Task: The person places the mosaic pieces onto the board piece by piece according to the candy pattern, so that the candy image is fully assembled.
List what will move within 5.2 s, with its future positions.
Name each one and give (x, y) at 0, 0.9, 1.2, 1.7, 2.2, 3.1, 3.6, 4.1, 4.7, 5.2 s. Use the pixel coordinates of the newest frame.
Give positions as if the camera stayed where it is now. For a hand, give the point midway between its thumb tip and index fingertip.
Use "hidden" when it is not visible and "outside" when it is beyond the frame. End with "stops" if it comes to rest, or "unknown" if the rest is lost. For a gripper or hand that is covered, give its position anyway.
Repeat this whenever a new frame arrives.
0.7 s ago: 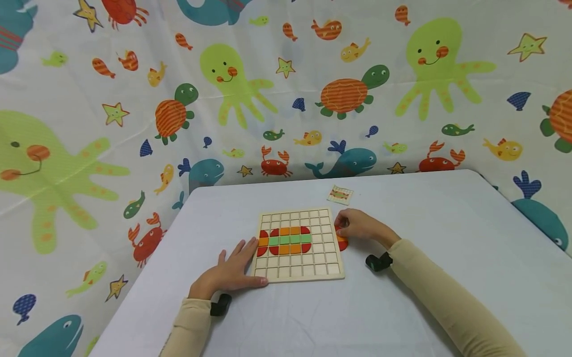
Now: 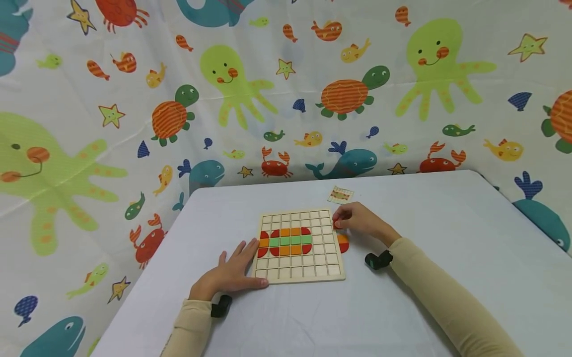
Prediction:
red quarter-circle mosaic piece: (338, 224) (318, 224) (319, 222) (317, 222) (317, 220) (317, 216) (319, 218) (317, 221) (316, 229) (316, 229)
right hand: (329, 223) (314, 222) (312, 219) (311, 223) (314, 221) (311, 217) (312, 215) (314, 219) (311, 227) (310, 228)

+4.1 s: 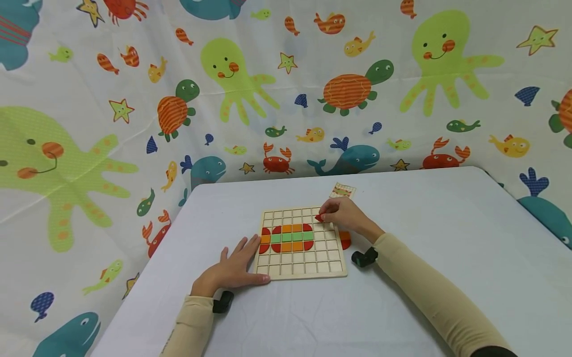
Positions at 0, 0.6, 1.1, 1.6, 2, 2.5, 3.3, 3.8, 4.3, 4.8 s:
orange square mosaic piece: (345, 235) (345, 235) (345, 235) (345, 235) (345, 235) (345, 235) (331, 228) (319, 234) stops
right hand: (316, 216) (313, 224) (312, 225) (325, 222) (339, 231) (340, 237) (326, 226) (314, 232) stops

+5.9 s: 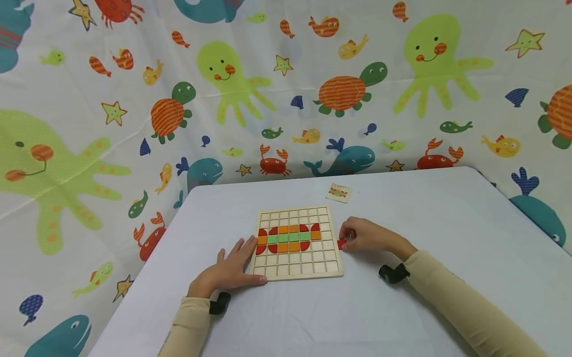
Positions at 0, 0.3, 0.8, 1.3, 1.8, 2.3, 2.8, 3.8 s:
red quarter-circle mosaic piece: (341, 244) (342, 243) (340, 240) (333, 244) (336, 243) (333, 239) (318, 240) (316, 244)
right hand: (337, 246) (338, 246) (333, 242) (328, 243) (331, 245) (327, 240) (313, 240) (314, 243)

